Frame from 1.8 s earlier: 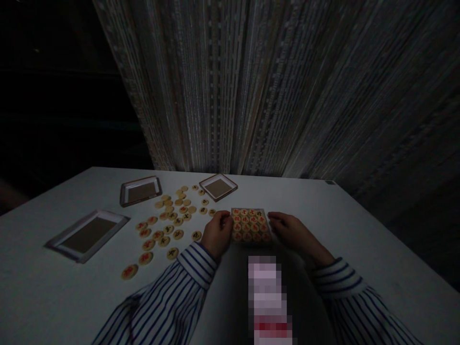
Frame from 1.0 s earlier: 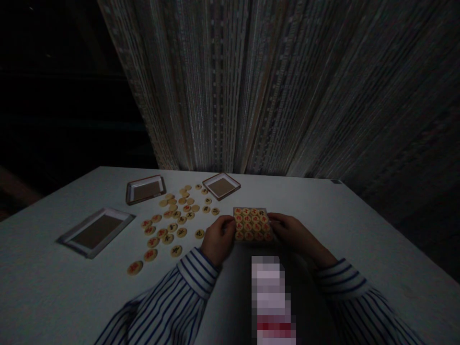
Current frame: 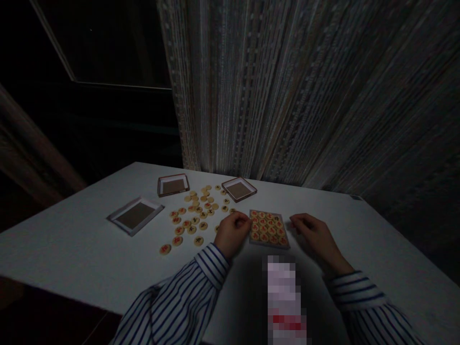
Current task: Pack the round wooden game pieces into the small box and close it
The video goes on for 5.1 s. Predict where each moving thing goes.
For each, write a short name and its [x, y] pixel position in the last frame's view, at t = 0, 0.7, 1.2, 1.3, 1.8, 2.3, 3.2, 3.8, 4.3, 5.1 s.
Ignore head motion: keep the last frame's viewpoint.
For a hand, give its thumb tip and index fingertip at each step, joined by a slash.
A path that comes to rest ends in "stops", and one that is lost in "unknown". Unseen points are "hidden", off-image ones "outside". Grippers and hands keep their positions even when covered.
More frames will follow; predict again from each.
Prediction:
round wooden game piece with red character: [208, 206] [208, 206] [208, 206] [208, 206] [208, 206] [207, 205] [208, 204] [204, 197] stops
left hand: [250, 222]/[250, 224] [212, 198]/[213, 198] [197, 194]/[203, 194] [197, 195]/[203, 194] [201, 202]/[208, 200] [199, 201]/[206, 197] [199, 200]/[204, 193] [198, 193]/[204, 193] [198, 191]/[203, 190] [202, 193]/[204, 192]
right hand: [292, 218]/[289, 222] [264, 213]/[261, 216] [236, 207]/[235, 205] [229, 206]/[230, 204] [208, 206]/[210, 203] [206, 205]/[211, 206] [205, 203]/[208, 204] [202, 199]/[200, 194] [201, 197]/[199, 192] [204, 199]/[204, 194]

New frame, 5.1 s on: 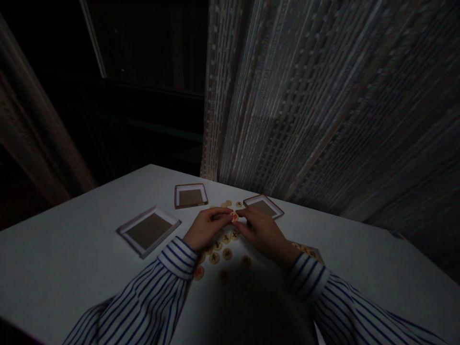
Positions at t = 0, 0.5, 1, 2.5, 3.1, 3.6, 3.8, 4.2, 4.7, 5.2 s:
round wooden game piece with red character: [234, 217] [235, 223] [255, 234] [345, 258] [339, 256] [334, 249] [334, 246] [330, 241] [322, 238] [321, 247]
left hand: [235, 216]/[233, 213] [242, 223]/[234, 221] [258, 230]/[251, 229] [348, 257]/[337, 250] [328, 253]/[324, 249] [308, 252]/[307, 251] [299, 251]/[300, 249] [292, 252]/[293, 247] [293, 251]/[293, 246] [289, 252]/[290, 246]
right hand: [236, 223]/[233, 215] [239, 232]/[233, 220] [257, 242]/[252, 231] [351, 273]/[338, 251] [341, 266]/[333, 250] [336, 258]/[327, 240] [334, 254]/[326, 240] [332, 249]/[322, 237] [324, 243]/[315, 232] [323, 253]/[315, 246]

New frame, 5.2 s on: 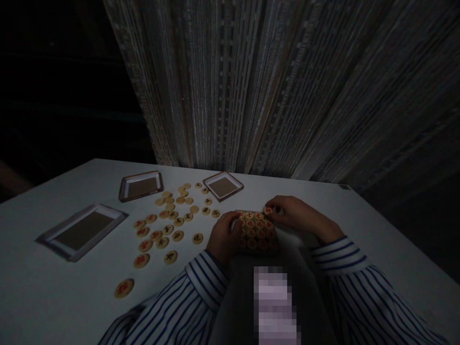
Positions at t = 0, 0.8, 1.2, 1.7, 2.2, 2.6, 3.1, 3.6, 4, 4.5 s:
right hand: [269, 215]/[265, 210] [270, 217]/[265, 215] [270, 218]/[266, 216] [269, 217]/[267, 216] [269, 217]/[266, 216] [270, 217]/[267, 216] [269, 217]/[267, 216] [271, 217]/[268, 215] [271, 217]/[268, 215] [279, 225]/[274, 212]

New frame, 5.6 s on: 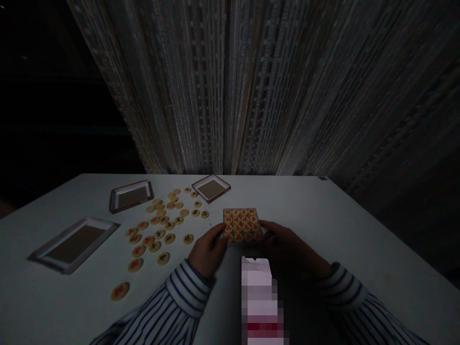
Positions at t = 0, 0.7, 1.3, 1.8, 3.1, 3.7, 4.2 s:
printed square box lid: [211, 188] [211, 188] [211, 188] [211, 188] [211, 186] [212, 185] [215, 178]
left hand: [226, 237]/[227, 225] [222, 232]/[221, 225] [221, 237]/[223, 230] [221, 235]/[223, 229] [200, 188]/[199, 186] [201, 187]/[201, 184] [199, 180]/[196, 176]
right hand: [262, 244]/[254, 222] [271, 225]/[269, 213] [273, 223]/[269, 216] [271, 223]/[268, 215] [225, 180]/[227, 186] [228, 183]/[227, 187] [235, 176]/[231, 182]

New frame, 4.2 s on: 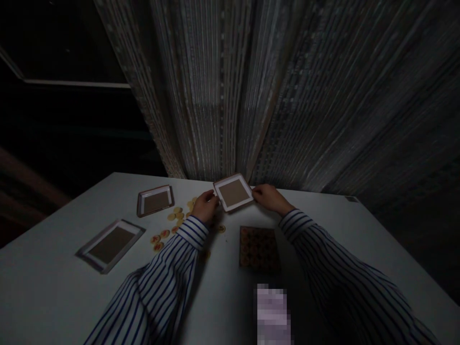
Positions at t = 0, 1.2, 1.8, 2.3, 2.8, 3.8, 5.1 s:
printed square box lid: [234, 193] [257, 221] [260, 225] [260, 236] [262, 239] [263, 236] [268, 231]
left hand: [218, 197]/[215, 190] [236, 219]/[233, 207] [230, 214]/[234, 218] [226, 226]/[234, 222] [230, 230]/[234, 224] [237, 234]/[233, 225] [239, 235]/[234, 220]
right hand: [254, 194]/[250, 199] [289, 235]/[283, 223] [291, 247]/[285, 233] [295, 252]/[290, 242] [297, 252]/[291, 242] [296, 249]/[294, 232] [297, 244]/[293, 239]

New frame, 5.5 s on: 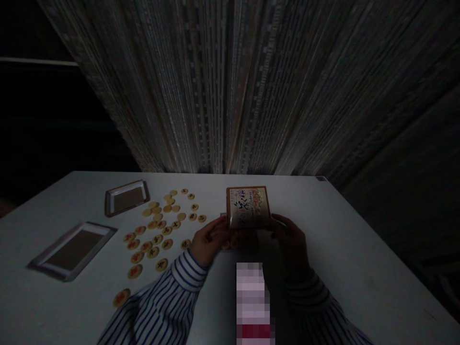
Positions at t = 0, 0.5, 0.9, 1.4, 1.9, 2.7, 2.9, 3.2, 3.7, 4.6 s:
printed square box lid: [248, 208] [241, 209] [240, 209] [242, 222] [237, 229] [243, 212] [240, 213] [240, 216] [240, 227] [237, 227]
left hand: [229, 233]/[226, 217] [222, 224]/[218, 212] [217, 223]/[215, 212] [218, 222]/[218, 215] [212, 218]/[212, 212] [227, 239]/[224, 216] [222, 237]/[220, 216] [220, 240]/[221, 222] [222, 249]/[224, 233] [222, 248]/[224, 234]
right hand: [271, 220]/[270, 217] [257, 229]/[260, 216] [256, 229]/[258, 217] [271, 222]/[269, 215] [260, 230]/[257, 226] [265, 223]/[263, 217] [262, 228]/[259, 217] [261, 242]/[258, 221] [261, 250]/[255, 232] [259, 248]/[252, 233]

